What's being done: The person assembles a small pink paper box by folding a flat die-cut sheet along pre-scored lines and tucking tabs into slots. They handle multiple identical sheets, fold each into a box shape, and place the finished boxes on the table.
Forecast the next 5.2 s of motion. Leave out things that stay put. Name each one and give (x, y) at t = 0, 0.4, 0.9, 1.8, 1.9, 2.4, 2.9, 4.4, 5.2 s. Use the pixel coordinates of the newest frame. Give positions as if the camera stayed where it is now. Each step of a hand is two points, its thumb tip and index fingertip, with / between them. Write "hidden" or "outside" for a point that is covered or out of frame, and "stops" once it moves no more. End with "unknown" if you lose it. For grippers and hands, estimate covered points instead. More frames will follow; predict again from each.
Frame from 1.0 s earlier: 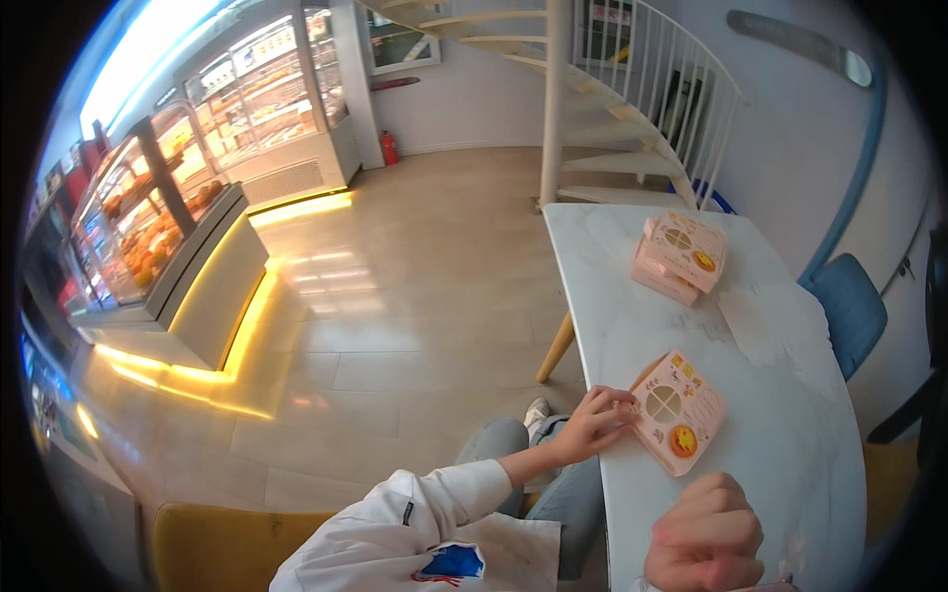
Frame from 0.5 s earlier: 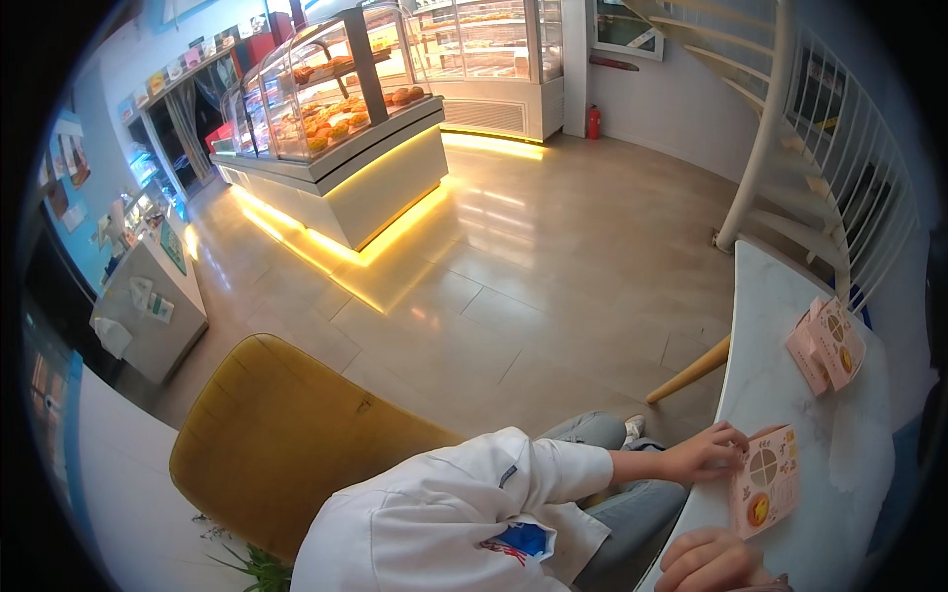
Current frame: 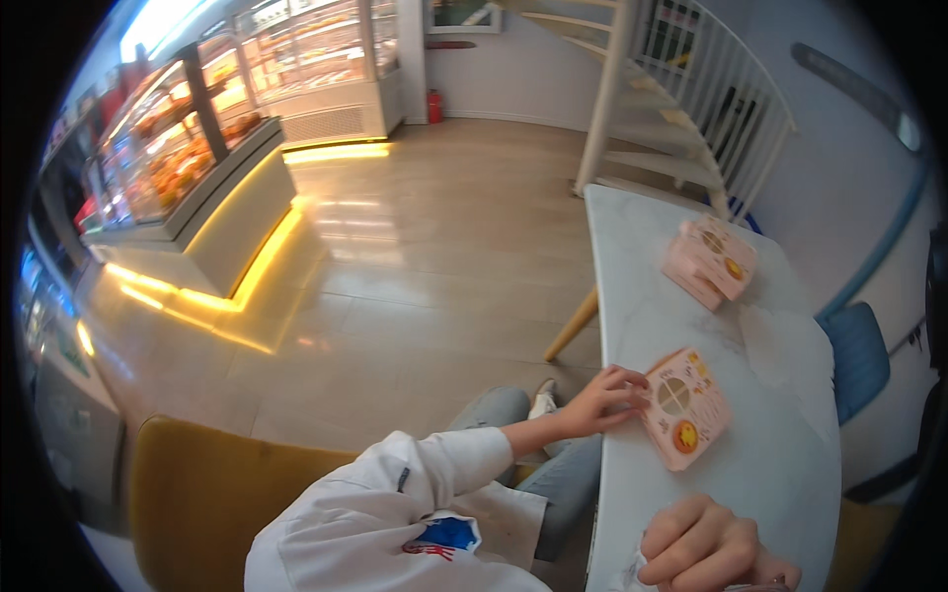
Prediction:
left hand: (628, 415)/(643, 408) (623, 418)/(639, 411) (626, 417)/(644, 411) (622, 461)/(637, 451) (623, 453)/(636, 445) (631, 437)/(636, 434) (642, 446)/(642, 438) (631, 437)/(635, 426) (622, 456)/(631, 450)

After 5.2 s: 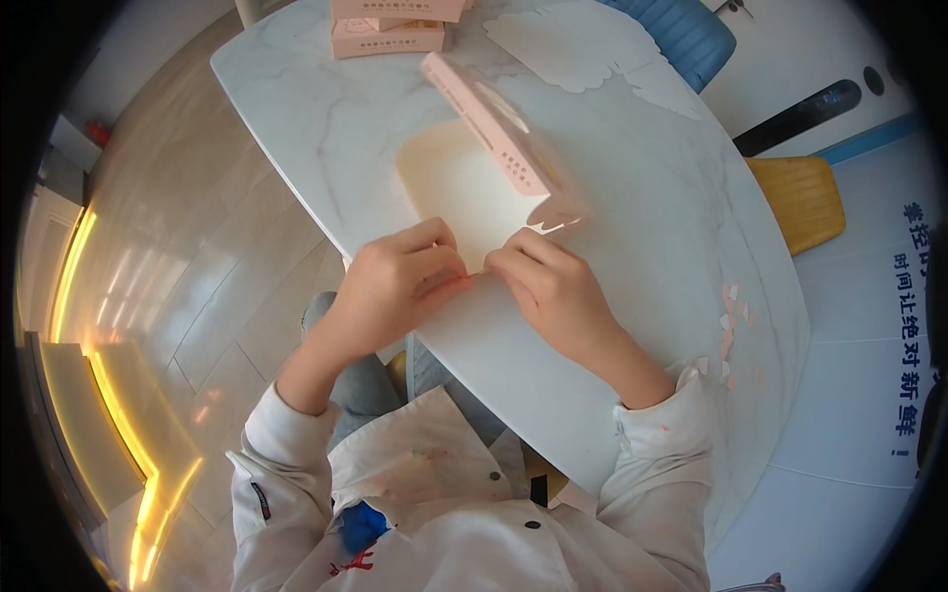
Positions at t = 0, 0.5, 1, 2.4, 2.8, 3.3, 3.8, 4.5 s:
pink paper egg tart box: (486, 175) (466, 186) (452, 191) (458, 192) (456, 186) (469, 172) (480, 159) (469, 163)
left hand: (455, 291)/(458, 276) (329, 190)/(316, 138) (357, 214)/(398, 141) (375, 245)/(405, 211) (439, 294)/(457, 275) (430, 287)/(450, 257) (441, 282)/(468, 243) (375, 192)/(395, 144)
right hand: (505, 269)/(498, 263) (599, 242)/(583, 225) (547, 222)/(524, 200) (513, 282)/(494, 236) (503, 284)/(480, 241) (492, 272)/(471, 236) (497, 252)/(494, 195) (503, 262)/(490, 233)

